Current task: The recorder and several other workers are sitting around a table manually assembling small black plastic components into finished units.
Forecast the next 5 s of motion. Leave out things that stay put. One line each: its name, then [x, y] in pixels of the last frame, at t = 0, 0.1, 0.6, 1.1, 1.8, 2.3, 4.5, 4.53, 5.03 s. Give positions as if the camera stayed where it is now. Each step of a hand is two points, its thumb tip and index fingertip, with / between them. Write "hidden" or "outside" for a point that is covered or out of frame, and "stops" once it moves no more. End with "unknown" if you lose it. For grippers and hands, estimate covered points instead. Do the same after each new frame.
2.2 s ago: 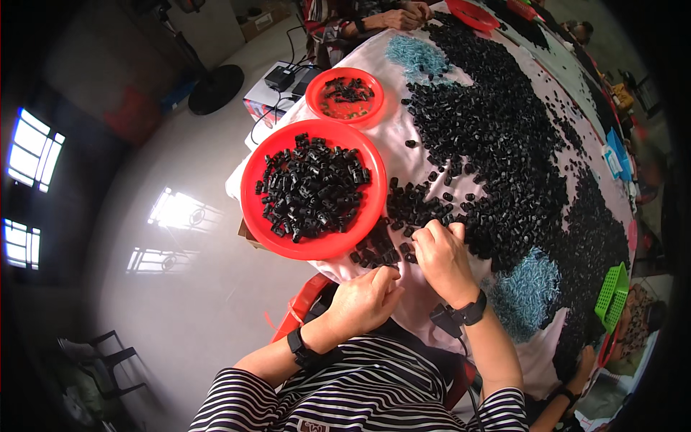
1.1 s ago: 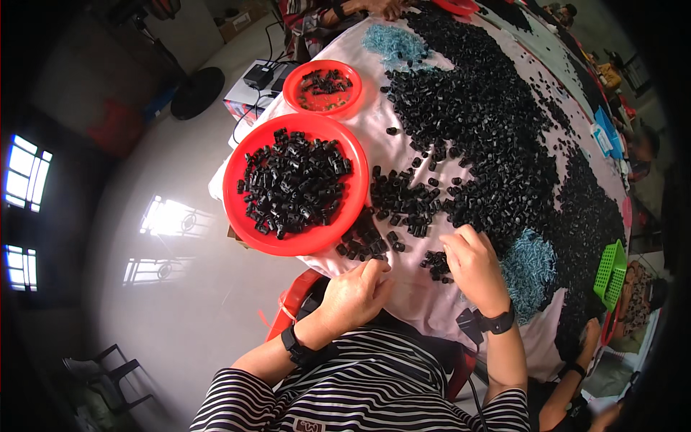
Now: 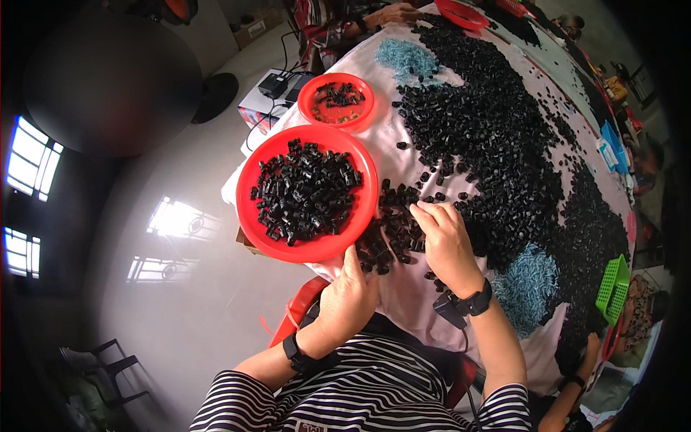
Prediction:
right hand: [428, 230]/[415, 208] [425, 227]/[412, 206] [425, 210]/[414, 193] [412, 195]/[405, 180] [424, 185]/[421, 181] [429, 187]/[431, 187] [365, 256]/[366, 238] [365, 253]/[367, 235] [347, 257]/[353, 248]

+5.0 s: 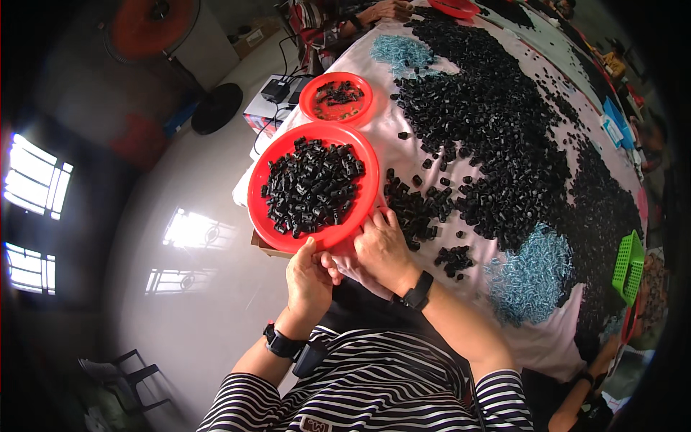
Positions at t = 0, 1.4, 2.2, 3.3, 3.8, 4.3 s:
left hand: [306, 238]/[320, 253] [360, 265]/[359, 262] [363, 264]/[357, 251] [359, 267]/[350, 263] [402, 260]/[396, 240] [413, 216]/[407, 191]
right hand: [358, 249]/[363, 240] [432, 236]/[430, 220] [370, 250]/[372, 239] [428, 221]/[433, 206] [422, 250]/[424, 225] [421, 218]/[435, 189]

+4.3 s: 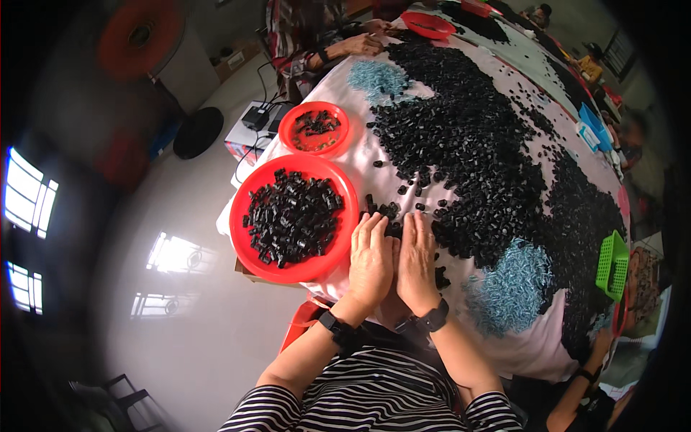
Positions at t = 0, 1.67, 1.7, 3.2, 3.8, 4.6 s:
handful of black plastic parts: [393, 229] [394, 242] [394, 241] [527, 174] hidden hidden
small cluster of black plastic parts: hidden hidden hidden hidden [419, 265] [403, 261]
left hand: [391, 242]/[384, 219] [383, 219]/[385, 207] [382, 217]/[386, 206] [536, 145]/[541, 157] [455, 204]/[455, 197] [393, 250]/[387, 227]
right hand: [399, 243]/[411, 215] [403, 213]/[390, 214] [404, 213]/[392, 214] [544, 168]/[536, 166] [562, 231]/[546, 227] [458, 243]/[452, 234]

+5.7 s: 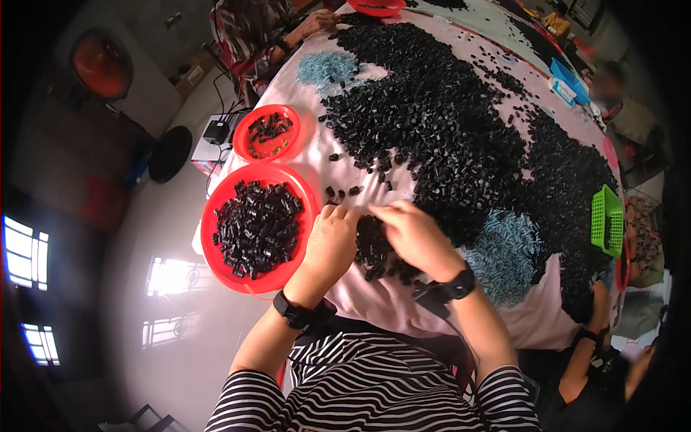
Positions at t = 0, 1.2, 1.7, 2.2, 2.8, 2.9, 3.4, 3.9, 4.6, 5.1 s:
small black plastic part: hidden [375, 255] [381, 281] [387, 306] [395, 308] [393, 306] [394, 317] [408, 336] [411, 343] [397, 315]
tiny light blue spring: hidden hidden hidden [479, 261] [476, 217] [453, 215] [399, 181] [440, 159] [455, 159] [438, 193]
left hand: [343, 230]/[356, 212] [374, 262]/[375, 249] [372, 315]/[376, 302] [388, 315]/[392, 303] [394, 317]/[401, 303] [393, 315]/[399, 302] [394, 324]/[399, 311] [408, 343]/[415, 332] [408, 352]/[418, 340] [397, 323]/[405, 309]
right hand: [391, 224]/[379, 207] [460, 294]/[462, 287] [465, 287]/[476, 272] [477, 264]/[476, 264] [481, 218]/[474, 216] [459, 216]/[452, 214] [402, 187]/[398, 189] [448, 163]/[440, 162] [463, 162]/[456, 162] [450, 199]/[440, 194]

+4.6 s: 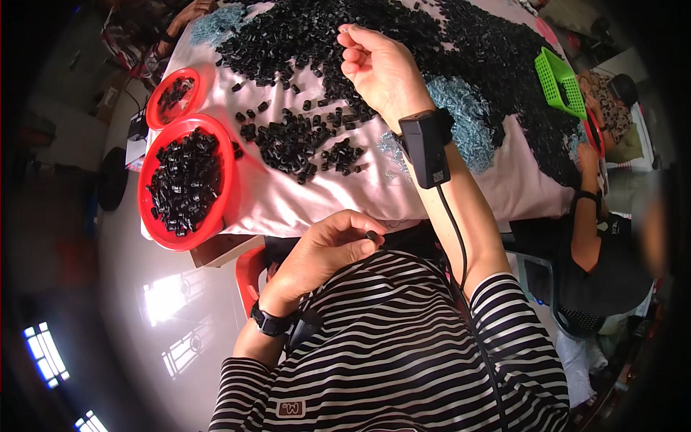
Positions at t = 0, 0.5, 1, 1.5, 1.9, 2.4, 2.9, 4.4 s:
small black plastic part: [373, 235] [344, 209] [331, 190] [341, 200] [349, 200] stops
tiny light blue spring: [342, 29] [337, 66] [339, 179] [352, 177] [352, 187] [350, 194] hidden hidden
left hand: [372, 246]/[380, 230] [346, 217]/[352, 201] [333, 201]/[337, 183] [341, 203]/[347, 192] stops
right hand: [352, 29]/[345, 32] [352, 66]/[339, 66] [344, 178]/[342, 171] [359, 182]/[359, 174] [361, 189]/[357, 181] [359, 196]/[355, 189] stops

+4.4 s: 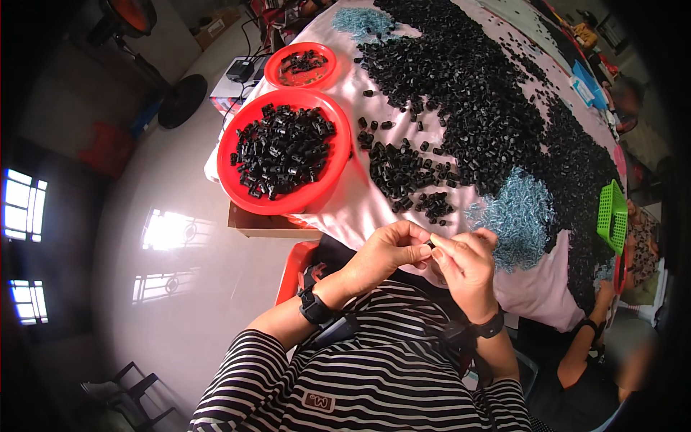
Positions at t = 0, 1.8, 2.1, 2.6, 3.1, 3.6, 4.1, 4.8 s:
small black plastic part: [431, 245] [436, 242] [451, 252] [454, 251] [455, 249] [453, 257] [451, 259] [438, 240]
left hand: [427, 247]/[430, 242] [431, 248]/[433, 243] [446, 258]/[447, 252] [451, 259]/[450, 254] [449, 253]/[452, 252] [450, 252]/[452, 258] [448, 256]/[449, 270] [434, 243]/[439, 245]
right hand: [443, 246]/[441, 239] [444, 251]/[445, 235] [460, 251]/[461, 243] [463, 251]/[465, 244] [452, 265]/[462, 241] [447, 264]/[457, 251] [445, 264]/[456, 254] [479, 216]/[481, 210]

